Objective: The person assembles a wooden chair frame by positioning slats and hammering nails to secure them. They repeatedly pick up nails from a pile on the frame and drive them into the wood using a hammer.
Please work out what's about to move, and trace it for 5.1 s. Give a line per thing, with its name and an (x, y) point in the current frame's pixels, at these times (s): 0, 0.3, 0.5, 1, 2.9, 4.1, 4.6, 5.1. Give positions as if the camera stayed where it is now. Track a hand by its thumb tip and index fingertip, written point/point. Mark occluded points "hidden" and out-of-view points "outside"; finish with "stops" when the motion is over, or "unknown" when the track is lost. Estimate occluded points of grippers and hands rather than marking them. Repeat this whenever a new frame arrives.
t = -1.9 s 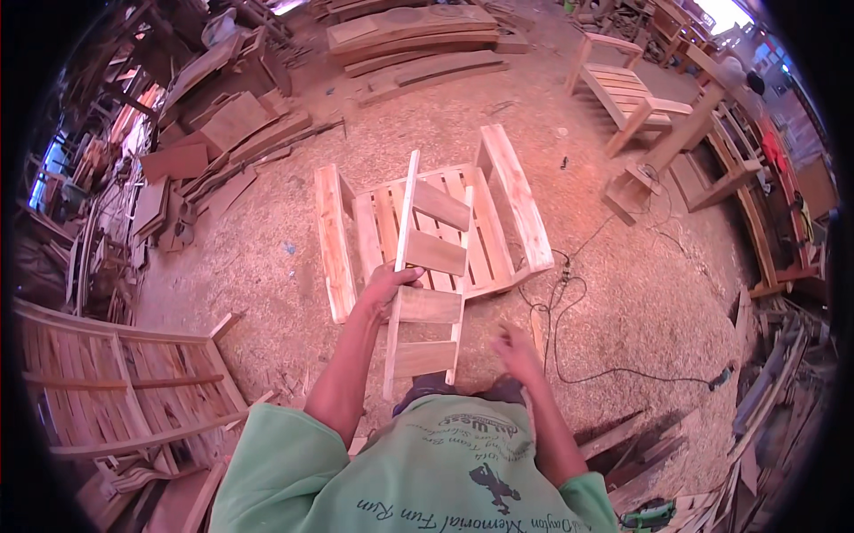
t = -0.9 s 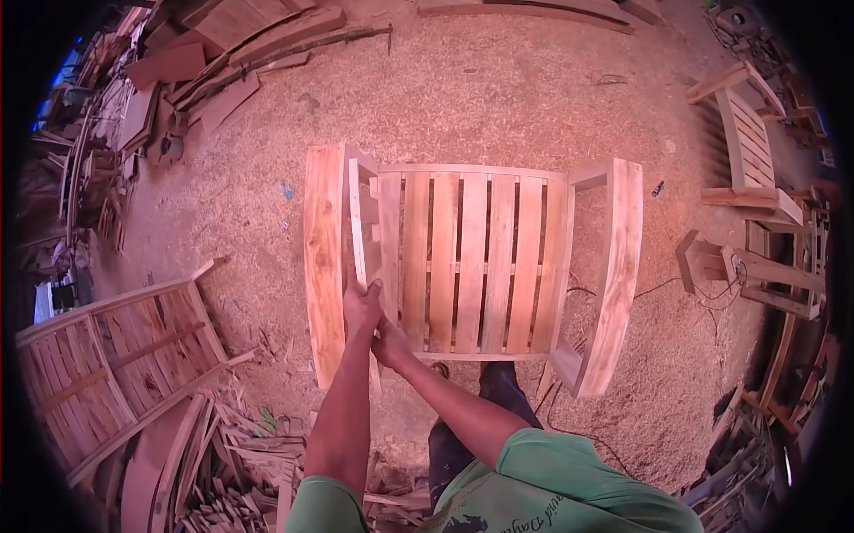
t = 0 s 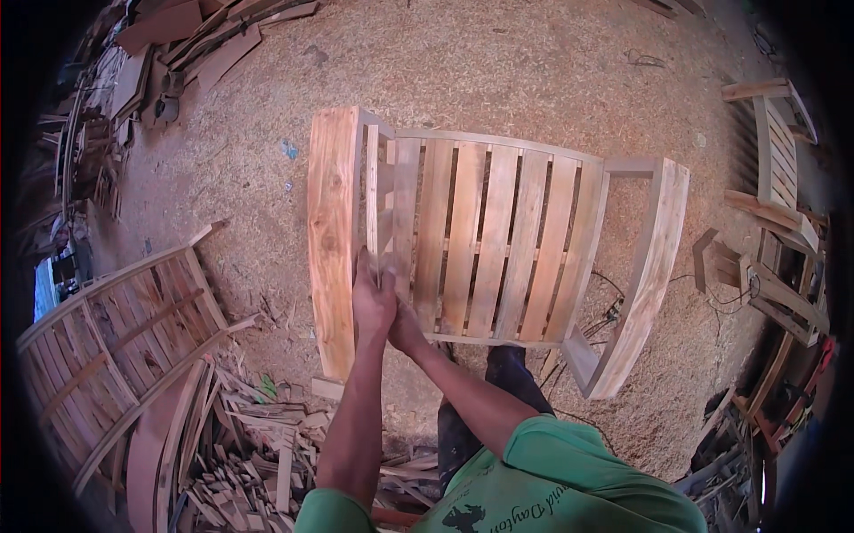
ladder-like wooden slat panel: (383, 233) (371, 248) (373, 248) (381, 244) (380, 244) (380, 244) (380, 244) (367, 243)
yellow and black claw hammer: hidden hidden hidden hidden outside (435, 492) (533, 355) (511, 261)
left hand: (387, 272)/(366, 249) (351, 363)/(309, 344) (372, 379)/(314, 355) (374, 361)/(317, 350) (423, 488)/(405, 494) (428, 500)/(415, 496) (405, 321)/(370, 292) (369, 223)/(307, 191)
right hand: (372, 309)/(379, 274) (362, 314)/(375, 275) (360, 312)/(374, 275) (361, 310)/(376, 275) (520, 318)/(530, 313) (442, 496)/(426, 482) (506, 338)/(508, 309) (490, 234)/(494, 208)

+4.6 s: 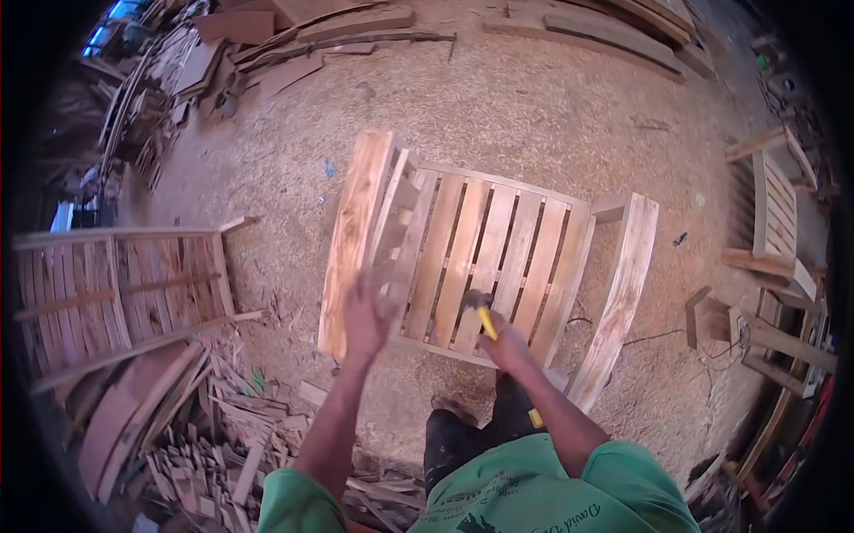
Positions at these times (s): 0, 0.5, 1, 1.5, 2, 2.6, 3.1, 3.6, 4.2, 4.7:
yellow and black claw hammer: (504, 353) (495, 273) (463, 181) (447, 208) (422, 246) (430, 241) (465, 187) (458, 170) (440, 247) (426, 249)
left hand: (399, 307)/(376, 273) (386, 228)/(344, 191) (388, 230)/(350, 191) (383, 232)/(342, 197) stops
right hand: (483, 339)/(489, 316) (483, 253)/(490, 235) (457, 179)/(460, 164) (454, 190)/(466, 180) (423, 220)/(438, 208) (438, 219)/(451, 211) (457, 175)/(462, 160) (453, 176)/(455, 163) (438, 226)/(450, 215) (430, 228)/(441, 218)

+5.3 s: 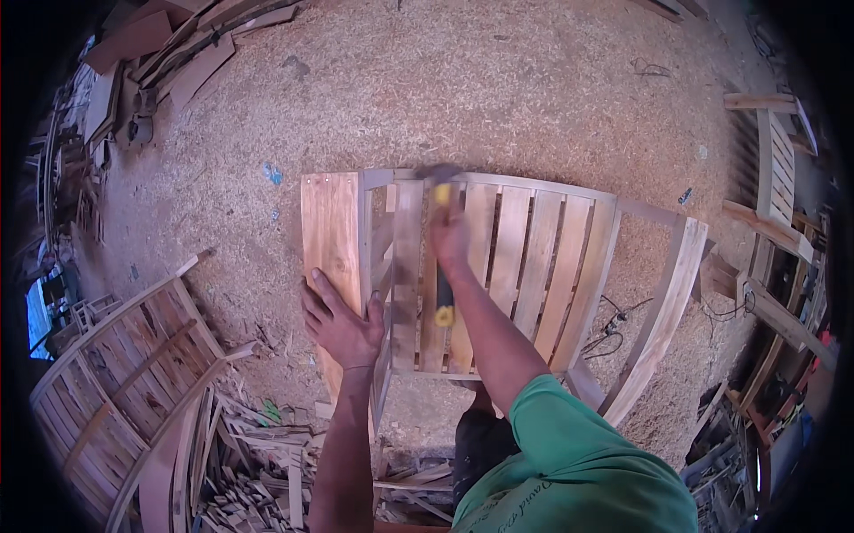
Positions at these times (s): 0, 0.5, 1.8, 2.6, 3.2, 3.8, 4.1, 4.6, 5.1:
yellow and black claw hammer: (443, 247) (423, 316) (434, 300) (409, 360) (420, 366) (412, 356) (414, 352) (424, 288) (429, 282)
right hand: (447, 203)/(458, 182) (420, 283)/(439, 255) (440, 263)/(457, 244) (415, 322)/(431, 300) (412, 332)/(430, 307) (409, 330)/(421, 305) (412, 320)/(420, 297) (422, 253)/(432, 235) (423, 246)/(438, 226)

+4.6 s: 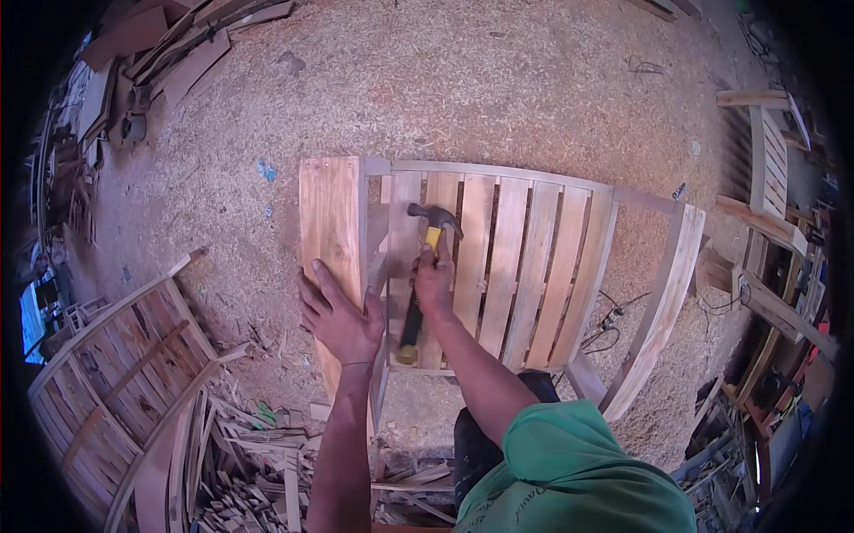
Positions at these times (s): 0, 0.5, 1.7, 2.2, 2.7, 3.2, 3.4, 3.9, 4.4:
ladder-like wooden slat panel: (378, 282) (378, 281) (386, 303) hidden hidden hidden hidden hidden hidden
yellow and black claw hammer: (422, 282) (426, 277) (443, 306) (520, 366) (599, 365) (484, 411) (452, 415) (482, 495) (498, 516)
left hand: (371, 289)/(314, 261) (370, 290)/(315, 262) (375, 285)/(315, 257) (382, 291)/(326, 269) (462, 490)/(459, 484) (515, 505)/(519, 501) (485, 513)/(488, 508) outside outside
right hand: (419, 247)/(429, 230) (420, 240)/(434, 220) (435, 278)/(448, 250) (494, 357)/(492, 342) (579, 361)/(581, 362) (494, 418)/(495, 413) (456, 421)/(457, 416) (482, 497)/(480, 490) (493, 516)/(495, 509)

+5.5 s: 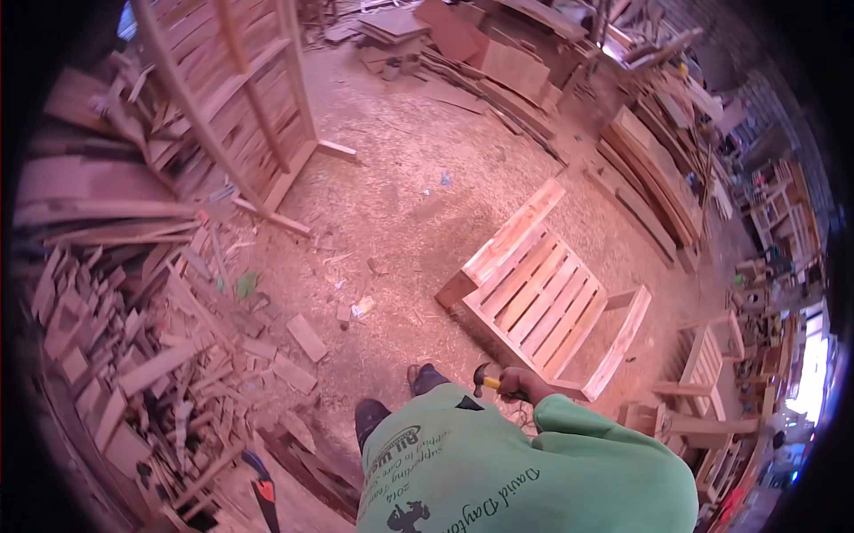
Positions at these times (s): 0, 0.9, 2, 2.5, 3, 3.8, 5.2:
yellow and black claw hammer: (507, 388) (448, 369) (358, 171) (363, 181) (416, 266) (446, 267) (444, 266)
clump of dark nails: hidden (430, 102) (549, 202) (547, 201) (549, 201) (557, 205) (557, 205)
left hand: (274, 448)/(260, 450) (416, 124)/(411, 121) (551, 207)/(550, 209) (556, 197)/(555, 196) (562, 196)/(562, 198) (565, 171)/(572, 173) (468, 291)/(471, 294)
right hand: (498, 391)/(497, 392) (442, 355)/(442, 359) (362, 162)/(359, 168) (373, 172)/(370, 174) (425, 259)/(427, 272) (448, 265)/(457, 279) (444, 268)/(456, 278)

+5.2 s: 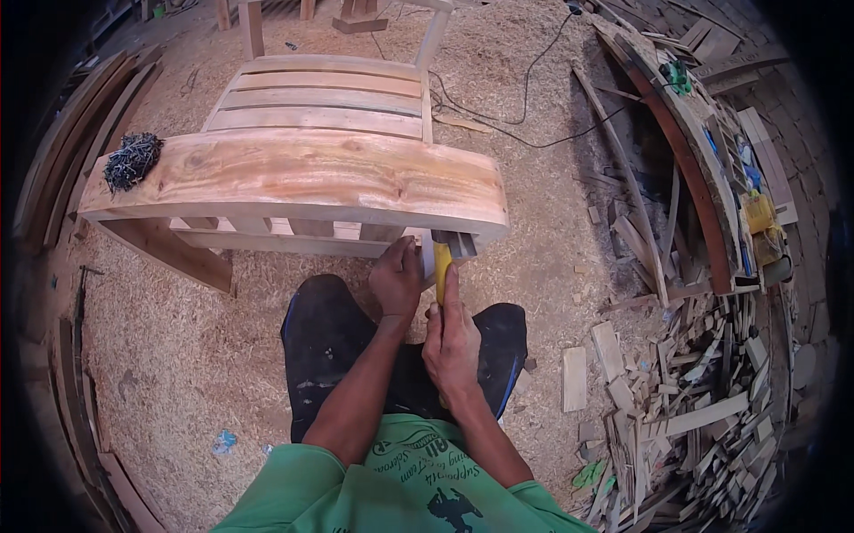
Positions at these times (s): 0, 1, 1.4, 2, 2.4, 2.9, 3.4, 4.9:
yellow and black claw hammer: (446, 313) (447, 313) (467, 340) (478, 321) (470, 315) (450, 337) (445, 312) (446, 315)
left hand: (411, 247)/(408, 240) (414, 246)/(410, 240) (383, 260)/(375, 239) (367, 247)/(358, 240) (368, 241)/(359, 235) (371, 241)/(364, 234) (371, 243)/(367, 232) (385, 245)/(370, 238)
right hand: (437, 312)/(457, 267) (432, 312)/(450, 268) (459, 343)/(469, 302) (464, 328)/(462, 310) (453, 320)/(456, 302) (443, 337)/(455, 295) (439, 309)/(453, 263) (442, 308)/(457, 264)

